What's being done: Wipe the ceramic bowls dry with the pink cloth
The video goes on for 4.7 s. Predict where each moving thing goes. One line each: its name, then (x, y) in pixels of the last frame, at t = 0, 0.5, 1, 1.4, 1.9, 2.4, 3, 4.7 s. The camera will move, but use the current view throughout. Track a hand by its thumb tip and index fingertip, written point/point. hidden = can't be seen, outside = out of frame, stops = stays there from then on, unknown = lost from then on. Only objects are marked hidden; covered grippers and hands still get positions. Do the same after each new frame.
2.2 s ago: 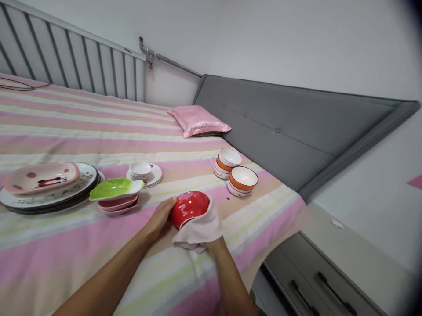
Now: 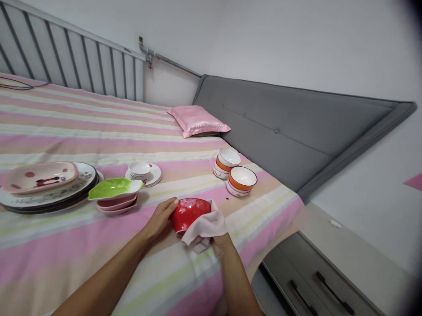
red floral ceramic bowl: (191, 215) (188, 222) (188, 210) (186, 208) (186, 206) (187, 207) (188, 203) (195, 208)
pale pink cloth: (205, 228) (204, 229) (203, 230) (202, 230) (200, 232) (200, 234) (199, 235) (208, 234)
left hand: (180, 201)/(177, 212) (182, 203)/(180, 212) (183, 200)/(186, 198) (190, 211)/(184, 193) (188, 218)/(180, 189) (190, 211)/(186, 196) (192, 220)/(182, 187) (192, 224)/(191, 198)

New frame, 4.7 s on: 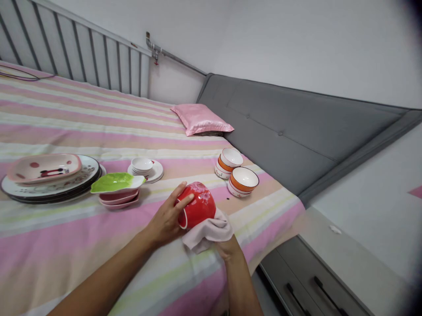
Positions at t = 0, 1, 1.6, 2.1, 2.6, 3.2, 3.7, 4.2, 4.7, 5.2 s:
left hand: (193, 222)/(194, 195) (195, 215)/(186, 187) (198, 224)/(188, 186) (189, 221)/(199, 197) (202, 231)/(192, 189) (185, 201)/(191, 199) (184, 199)/(191, 197) (196, 215)/(185, 187) (188, 224)/(200, 198) (202, 228)/(189, 187)
right hand: (208, 220)/(207, 215) (203, 231)/(211, 220) (207, 225)/(210, 216) (206, 221)/(210, 214) unknown

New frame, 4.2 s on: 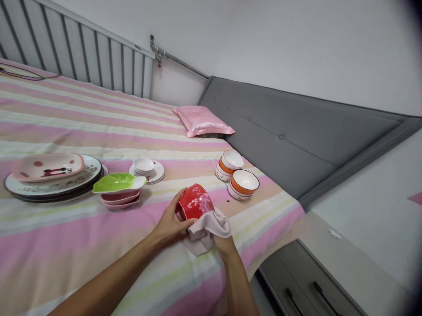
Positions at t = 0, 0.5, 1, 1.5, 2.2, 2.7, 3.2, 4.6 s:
left hand: (197, 217)/(186, 188) (189, 226)/(201, 200) (202, 230)/(190, 189) (196, 213)/(189, 189) (204, 231)/(195, 192) (205, 235)/(197, 193) (204, 232)/(196, 192) (203, 227)/(192, 191)
right hand: (205, 220)/(206, 211) (209, 215)/(205, 204) (207, 217)/(207, 205) (204, 222)/(206, 211) (212, 213)/(210, 208) unknown

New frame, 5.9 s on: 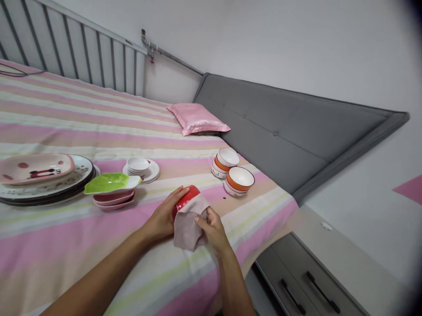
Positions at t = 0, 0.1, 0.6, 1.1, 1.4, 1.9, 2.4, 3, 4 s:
red floral ceramic bowl: (187, 199) (186, 199) (189, 199) (188, 198) (189, 198) (191, 199) (198, 203) (193, 205) (195, 201)
pale pink cloth: (191, 223) (189, 223) (191, 224) (191, 223) (191, 224) (192, 224) (196, 228) (196, 230) (199, 228)
left hand: (190, 223)/(189, 190) (189, 222)/(188, 189) (187, 216)/(183, 189) (185, 203)/(185, 209) (190, 211)/(190, 195) (189, 221)/(190, 190) (188, 223)/(202, 203) (193, 223)/(192, 192) (190, 219)/(187, 188)
right hand: (196, 217)/(195, 205) (194, 218)/(193, 208) (194, 219)/(196, 221) (194, 218)/(201, 226) (194, 218)/(200, 225) (194, 218)/(194, 221) (207, 207)/(202, 205) (198, 213)/(197, 210) (200, 222)/(196, 212)

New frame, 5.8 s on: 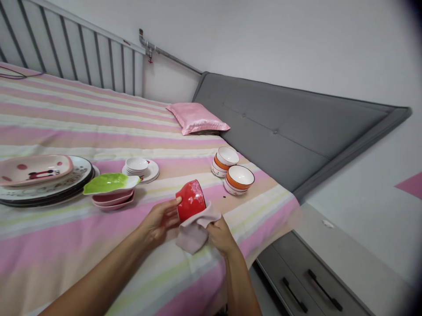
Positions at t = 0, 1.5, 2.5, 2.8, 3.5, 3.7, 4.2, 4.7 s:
left hand: (183, 201)/(184, 200) (185, 225)/(193, 197) (184, 201)/(189, 199) (185, 209)/(186, 189) (179, 216)/(194, 197) (179, 218)/(197, 202) (192, 221)/(192, 190) (184, 204)/(187, 202)
right hand: (196, 220)/(192, 213) (204, 218)/(205, 206) (193, 221)/(190, 211) (194, 220)/(192, 211) (200, 215)/(198, 207) (204, 214)/(204, 203) (201, 217)/(199, 204) (193, 226)/(188, 212)

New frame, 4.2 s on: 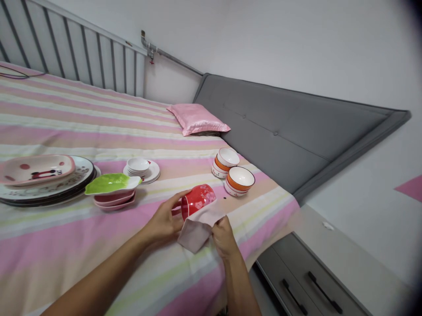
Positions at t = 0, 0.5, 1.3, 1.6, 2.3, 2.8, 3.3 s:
left hand: (193, 222)/(193, 191) (185, 204)/(187, 203) (183, 200)/(187, 198) (189, 209)/(189, 190) (181, 221)/(197, 204) (181, 199)/(190, 207) (185, 204)/(186, 199)
right hand: (202, 218)/(200, 205) (194, 226)/(189, 213) (200, 225)/(192, 215) (197, 220)/(193, 212) (204, 215)/(201, 204) (199, 220)/(198, 209) (194, 224)/(192, 211)

